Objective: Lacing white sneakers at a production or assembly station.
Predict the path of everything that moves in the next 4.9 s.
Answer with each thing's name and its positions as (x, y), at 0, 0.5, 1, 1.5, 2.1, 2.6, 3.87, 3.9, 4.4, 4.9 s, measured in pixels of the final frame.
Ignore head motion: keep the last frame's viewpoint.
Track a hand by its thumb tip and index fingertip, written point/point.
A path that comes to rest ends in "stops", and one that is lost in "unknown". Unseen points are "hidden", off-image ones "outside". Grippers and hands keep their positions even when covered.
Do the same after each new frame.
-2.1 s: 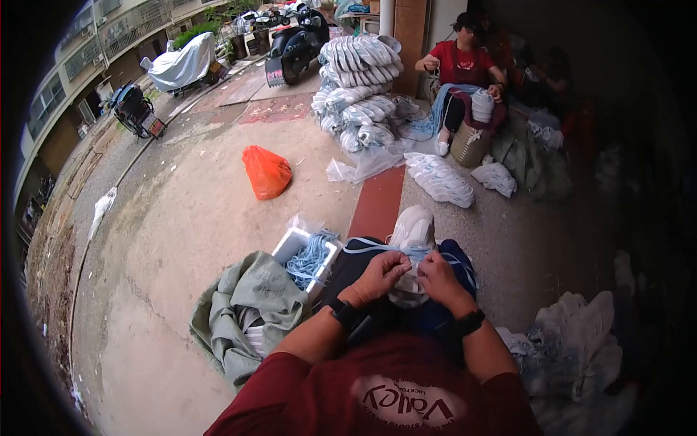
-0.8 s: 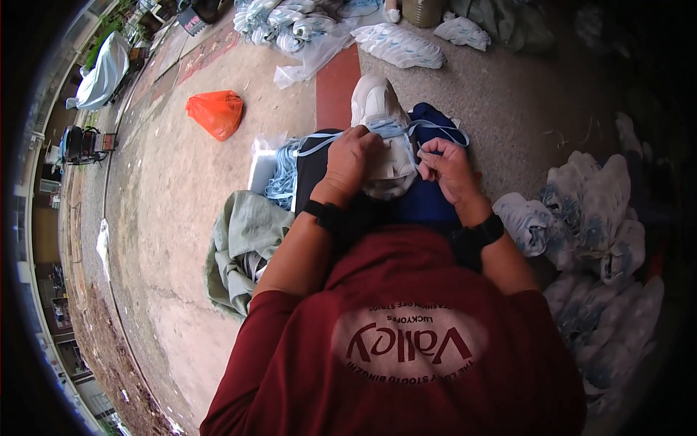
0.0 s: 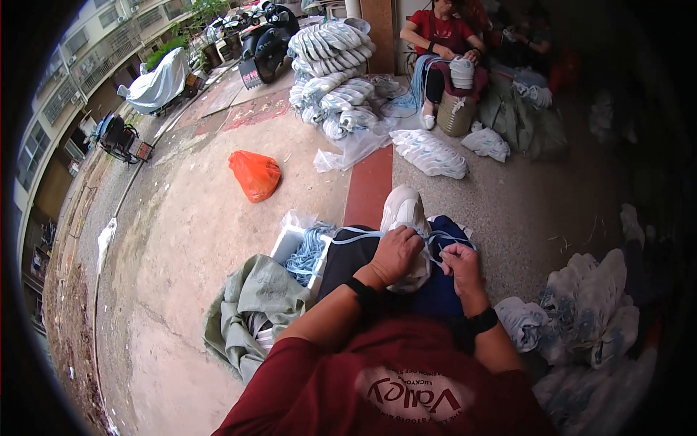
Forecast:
light blue shoelace: (424, 237) (404, 228) (404, 231) (403, 231) (412, 230) (409, 232) (400, 237) (398, 238) (411, 235) (417, 236)
left hand: (418, 251)/(419, 246) (406, 282)/(408, 276) (409, 285)/(408, 284) (403, 290)/(402, 282) (406, 245)/(404, 239) (400, 232)/(398, 234) (215, 260)/(216, 256) (202, 270)/(203, 268) (393, 237)/(389, 232) (410, 220)/(408, 219)
right hand: (442, 253)/(442, 255) (424, 238)/(426, 239) (418, 247)/(420, 245) (414, 247)/(414, 247) (418, 246)/(418, 245) (421, 250)/(420, 240) (556, 254)/(557, 254) (558, 256)/(560, 255) (431, 239)/(435, 236) (433, 233)/(434, 236)

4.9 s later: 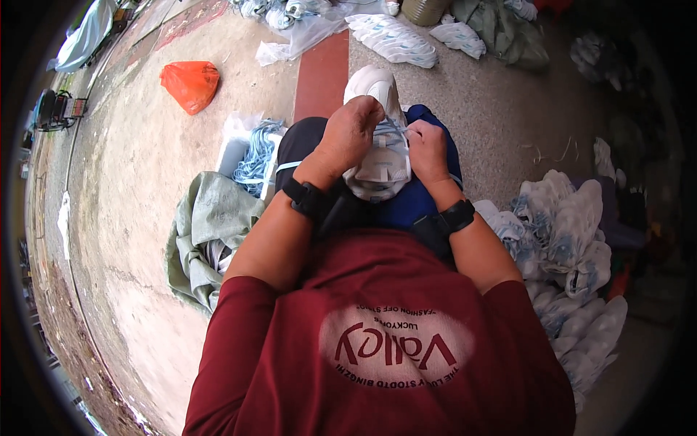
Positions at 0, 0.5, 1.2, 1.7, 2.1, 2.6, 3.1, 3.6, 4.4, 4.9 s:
white sneaker: (379, 135) (374, 135) (374, 134) (378, 134) (377, 135) (378, 137) (373, 136) (372, 136) (365, 129) (374, 133)
light blue shoelace: (387, 134) (380, 136) (379, 134) (379, 134) (381, 135) (379, 138) (376, 134) (376, 136) (369, 130) (376, 137)
left hand: (378, 115)/(376, 113) (363, 133)/(357, 135) (350, 119)/(345, 121) (349, 135)/(346, 140) (368, 147)/(349, 141) (305, 155)/(293, 162) (320, 172)/(317, 161) (326, 170)/(323, 163) (322, 165)/(322, 160) (343, 158)/(343, 150)
right hand: (406, 130)/(407, 134) (401, 137)/(413, 141) (402, 148)/(411, 151) (401, 143)/(408, 148) (490, 145)/(500, 138) (475, 162)/(483, 156) (408, 142)/(402, 133) (409, 132)/(407, 127) (396, 133)/(401, 134) (400, 137)/(402, 136)

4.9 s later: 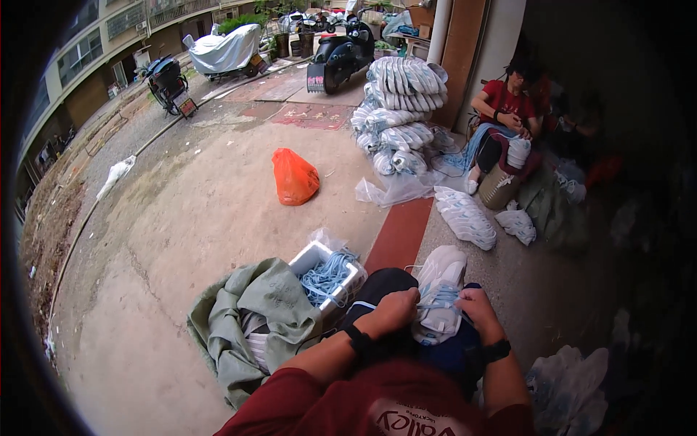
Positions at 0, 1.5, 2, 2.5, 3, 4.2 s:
left hand: (413, 304)/(415, 299) (419, 296)/(414, 295) (390, 291)/(386, 292) (382, 282)/(377, 281) (278, 285)/(276, 285) (419, 289)/(415, 290)
right hand: (457, 303)/(458, 302) (463, 298)/(463, 297) (457, 315)/(461, 307) (475, 317)/(477, 314) (534, 360)/(533, 362) (458, 304)/(461, 308)

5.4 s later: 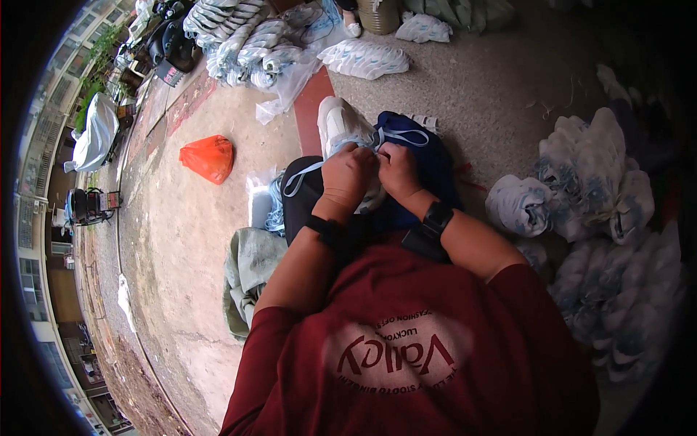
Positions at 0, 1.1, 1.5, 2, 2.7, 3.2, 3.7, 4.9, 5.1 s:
light blue shoelace: (351, 144) (349, 143) (350, 150) (347, 141) (339, 153) (354, 157) (358, 159) (358, 154) (359, 149)
left hand: (373, 158)/(367, 157) (334, 160)/(337, 162) (343, 166)/(341, 171) (355, 169)/(347, 166) (335, 169)/(332, 170) (350, 174)/(347, 176) (278, 215)/(279, 210) (348, 170)/(335, 168) (341, 170)/(326, 160)
right hand: (378, 153)/(378, 155) (351, 164)/(345, 158) (357, 169)/(350, 164) (350, 163)/(349, 159) (403, 108)/(404, 121) (436, 153)/(439, 165) (459, 155)/(459, 148) (394, 157)/(391, 157) (408, 146)/(406, 134)

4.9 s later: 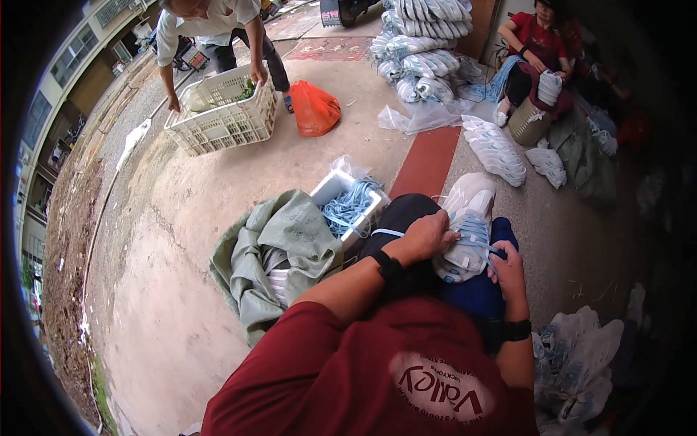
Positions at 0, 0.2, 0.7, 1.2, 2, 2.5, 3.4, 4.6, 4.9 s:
left hand: (456, 236)/(446, 225) (455, 233)/(447, 215) (427, 233)/(423, 230) (407, 225)/(410, 220) (328, 238)/(326, 236) (346, 234)/(341, 238) (420, 204)/(422, 200) (462, 221)/(457, 220) (451, 221)/(447, 214)
right hand: (492, 255)/(490, 253) (504, 254)/(509, 245) (524, 279)/(525, 278) (536, 286)/(537, 290) (557, 326)/(554, 330) (526, 318)/(528, 322) (497, 257)/(499, 263) (509, 264)/(512, 266) (555, 288)/(555, 289)

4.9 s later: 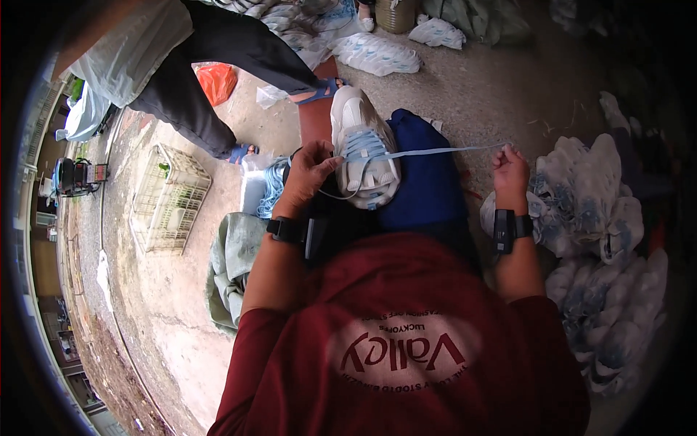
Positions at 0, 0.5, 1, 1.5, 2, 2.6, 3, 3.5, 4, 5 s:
left hand: (340, 157)/(335, 153) (334, 202)/(328, 193) (255, 204)/(255, 200) (242, 238)/(241, 237) (265, 251)/(261, 256) (353, 205)/(349, 207) (386, 162)/(380, 159) (335, 197)/(331, 206) (349, 184)/(351, 186) (337, 171)/(332, 176)
right hand: (506, 145)/(507, 146) (555, 155)/(554, 153) (542, 179)/(545, 182) (402, 152)/(414, 156) (391, 153)/(400, 156) (386, 162)/(388, 160) (393, 156)/(394, 159) (379, 164)/(382, 165) (364, 172)/(355, 163) (351, 177)/(350, 174)

